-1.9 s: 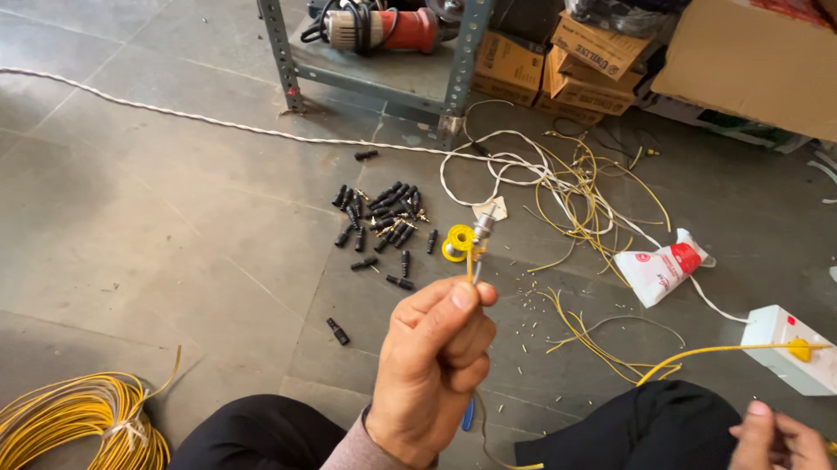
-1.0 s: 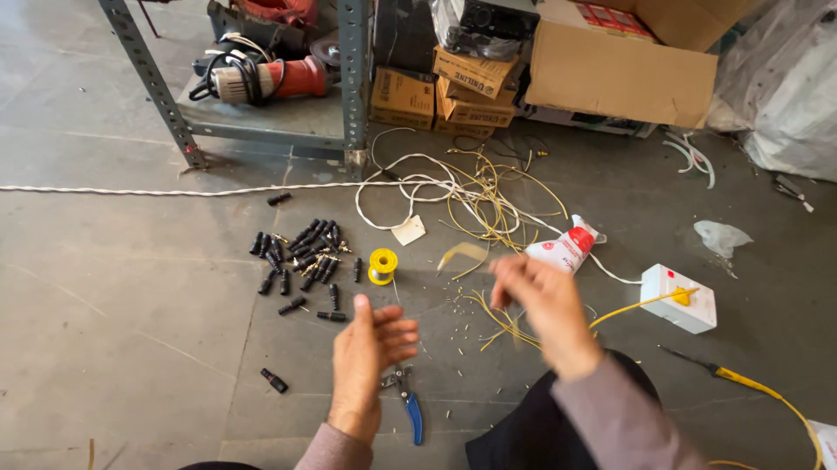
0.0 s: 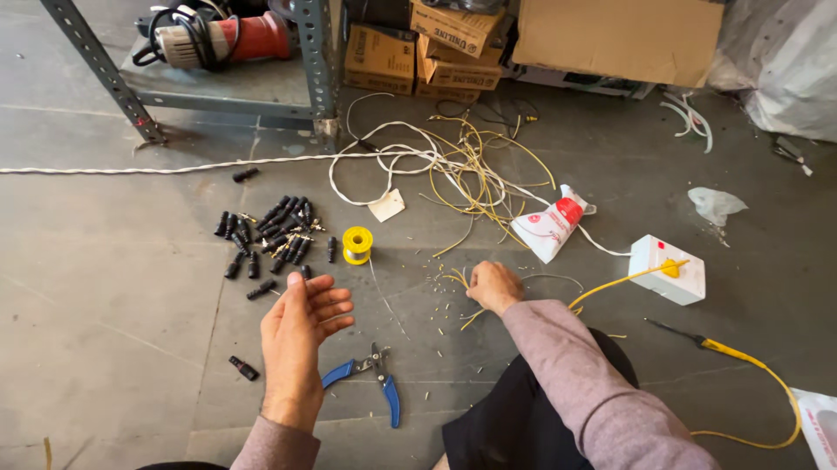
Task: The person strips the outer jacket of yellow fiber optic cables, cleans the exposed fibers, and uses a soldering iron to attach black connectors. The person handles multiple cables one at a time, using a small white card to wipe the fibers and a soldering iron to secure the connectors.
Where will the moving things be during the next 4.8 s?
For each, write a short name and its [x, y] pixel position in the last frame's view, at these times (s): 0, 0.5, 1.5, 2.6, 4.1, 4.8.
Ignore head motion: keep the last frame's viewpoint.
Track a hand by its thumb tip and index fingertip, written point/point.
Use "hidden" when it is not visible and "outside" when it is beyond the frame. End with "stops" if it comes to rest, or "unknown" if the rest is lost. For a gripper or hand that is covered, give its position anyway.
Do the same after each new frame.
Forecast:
short yellow and grey cable: [494, 292] [486, 297] [449, 289] [365, 342] [371, 337] [360, 330]
left hand: [294, 276]/[331, 282] [298, 282]/[333, 289] [403, 308]/[388, 272] [395, 343]/[390, 339] [389, 346]/[388, 336] [385, 330]/[382, 328]
right hand: [466, 296]/[472, 291] [469, 296]/[475, 291] [464, 260]/[464, 259] [403, 328]/[411, 329] [406, 334]/[411, 328] [439, 299]/[419, 328]

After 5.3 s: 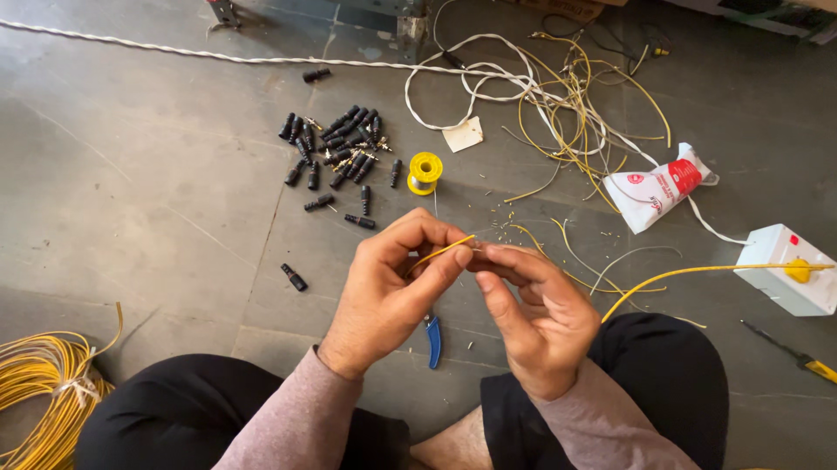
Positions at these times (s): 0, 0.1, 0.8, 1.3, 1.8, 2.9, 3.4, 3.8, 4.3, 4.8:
left hand: [463, 256]/[465, 247] [464, 255]/[464, 248] [467, 259]/[469, 254] [468, 261]/[469, 251] [475, 266]/[465, 267] [453, 263]/[449, 251] [450, 267]/[451, 256] [449, 265]/[448, 255] [450, 267]/[449, 254] [456, 266]/[453, 254]
right hand: [485, 280]/[493, 247] [484, 281]/[492, 248] [486, 281]/[498, 248] [486, 266]/[493, 254] [486, 264]/[494, 255] [477, 264]/[489, 248] [486, 259]/[476, 273] [498, 256]/[496, 251] [474, 263]/[480, 258] [494, 243]/[513, 283]

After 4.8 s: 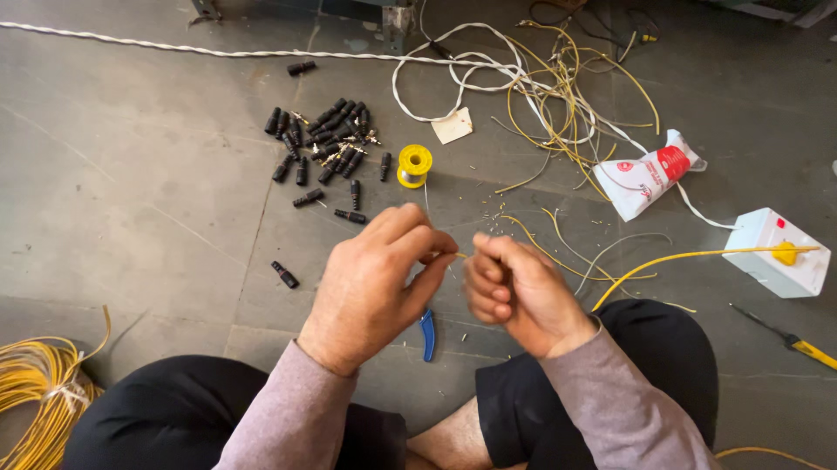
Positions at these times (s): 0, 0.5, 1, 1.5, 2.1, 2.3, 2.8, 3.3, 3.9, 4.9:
short yellow and grey cable: [434, 256] [364, 191] [355, 176] [357, 186] [362, 219] [364, 230] [381, 232] [388, 227] [380, 236] [395, 253]
small stained white card: [452, 125] [452, 125] [475, 142] [491, 140] [436, 226] [436, 236] [432, 238] [429, 238] [432, 237] [439, 234]
left hand: [450, 262]/[447, 251] [376, 194]/[359, 173] [366, 176]/[360, 169] [372, 186]/[365, 183] [393, 208]/[389, 212] [401, 220]/[401, 216] [407, 218]/[412, 222] [405, 215]/[412, 222] [413, 226]/[413, 229] [411, 243]/[410, 255]
right hand: [487, 238]/[507, 277] [450, 147]/[447, 131] [478, 159]/[484, 154] [478, 159]/[506, 162] [473, 240]/[465, 229] [480, 248]/[469, 238] [478, 250]/[469, 242] [477, 249]/[469, 240] [477, 248]/[469, 242] [479, 242]/[475, 239]

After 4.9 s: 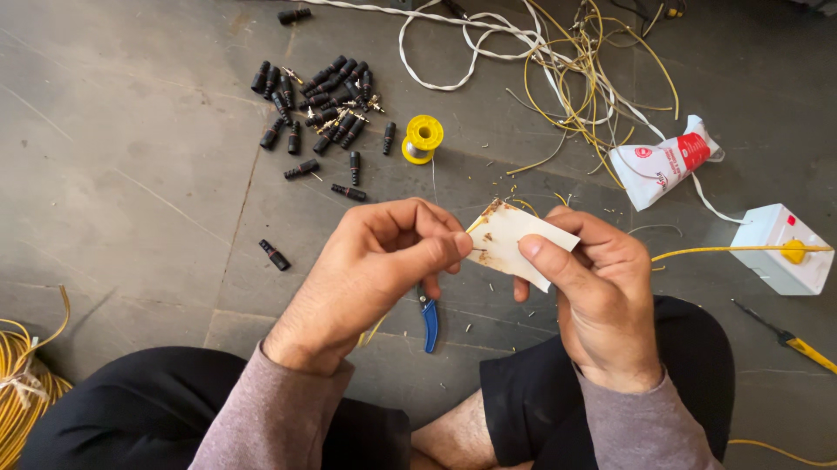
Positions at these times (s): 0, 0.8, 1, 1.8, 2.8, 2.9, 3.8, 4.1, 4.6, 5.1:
short yellow and grey cable: [438, 253] [424, 251] [423, 251] [417, 243] [418, 244] [418, 243] [412, 223] [415, 196] [384, 181] [457, 243]
small stained white card: [518, 243] [501, 242] [498, 241] [489, 243] [492, 242] [491, 241] [523, 217] [553, 147] [508, 116] [508, 116]
left hand: [458, 242]/[455, 255] [438, 231]/[446, 250] [436, 231]/[446, 248] [425, 219]/[444, 235] [432, 224]/[433, 243] [431, 223]/[433, 242] [440, 218]/[440, 230] [428, 202]/[409, 184] [403, 188]/[382, 179] [485, 235]/[465, 199]
right hand: [533, 244]/[527, 239] [510, 249]/[511, 238] [505, 250]/[510, 240] [499, 250]/[501, 244] [500, 245]/[499, 240] [500, 246]/[499, 241] [551, 222]/[541, 217] [556, 165]/[555, 159] [532, 122]/[547, 115] [521, 234]/[499, 216]

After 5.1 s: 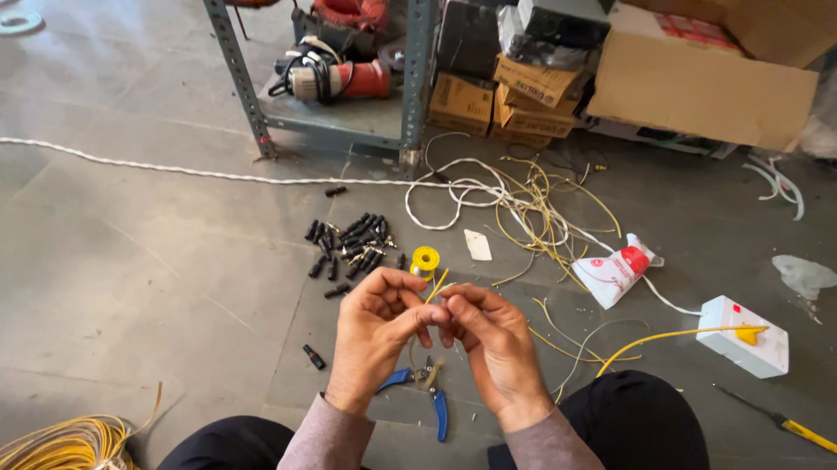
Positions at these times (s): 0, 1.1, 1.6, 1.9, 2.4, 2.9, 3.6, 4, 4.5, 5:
short yellow and grey cable: [421, 313] [439, 317] [448, 305] [450, 307] [403, 301] [239, 247] [255, 242] [359, 268] [456, 299] [466, 310]
small metal connector plug: hidden hidden hidden hidden hidden hidden [339, 252] [408, 294] [476, 319] [491, 313]
left hand: [435, 305]/[423, 288] [458, 311]/[456, 304] [458, 313]/[458, 303] [454, 311]/[458, 301] [405, 288]/[410, 285] [232, 249]/[231, 246] [252, 244]/[257, 243] [366, 261]/[370, 260] [455, 305]/[453, 298] [464, 315]/[463, 309]
right hand: [457, 304]/[446, 296] [475, 297]/[470, 291] [472, 297]/[463, 294] [477, 301]/[471, 295] [446, 302]/[432, 296] [353, 265]/[352, 261] [340, 261]/[340, 253] [414, 306]/[411, 288] [486, 329]/[487, 311] [497, 317]/[501, 302]

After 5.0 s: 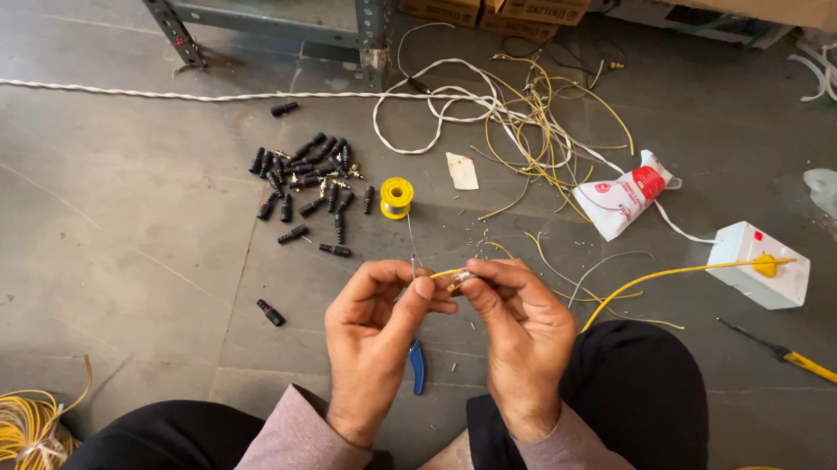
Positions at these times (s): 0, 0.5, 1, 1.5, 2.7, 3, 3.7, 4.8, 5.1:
short yellow and grey cable: [426, 278] [398, 266] [423, 281] [419, 290] [406, 290] [409, 290] [416, 290] [412, 287] [408, 284]
small metal connector plug: [460, 279] [470, 270] [463, 277] [458, 276] [447, 285] [450, 286] [455, 285] [445, 279] [441, 278]
left hand: [424, 285]/[423, 276] [398, 271]/[399, 265] [425, 290]/[420, 286] [426, 293]/[422, 293] [412, 288]/[393, 297] [416, 288]/[395, 298] [421, 289]/[399, 298] [409, 288]/[392, 298] [404, 286]/[393, 298]
right hand: [468, 285]/[474, 265] [484, 271]/[479, 253] [479, 279]/[473, 268] [477, 279]/[475, 264] [475, 286]/[468, 273] [475, 287]/[470, 272] [482, 285]/[475, 269] [625, 221]/[600, 217] outside

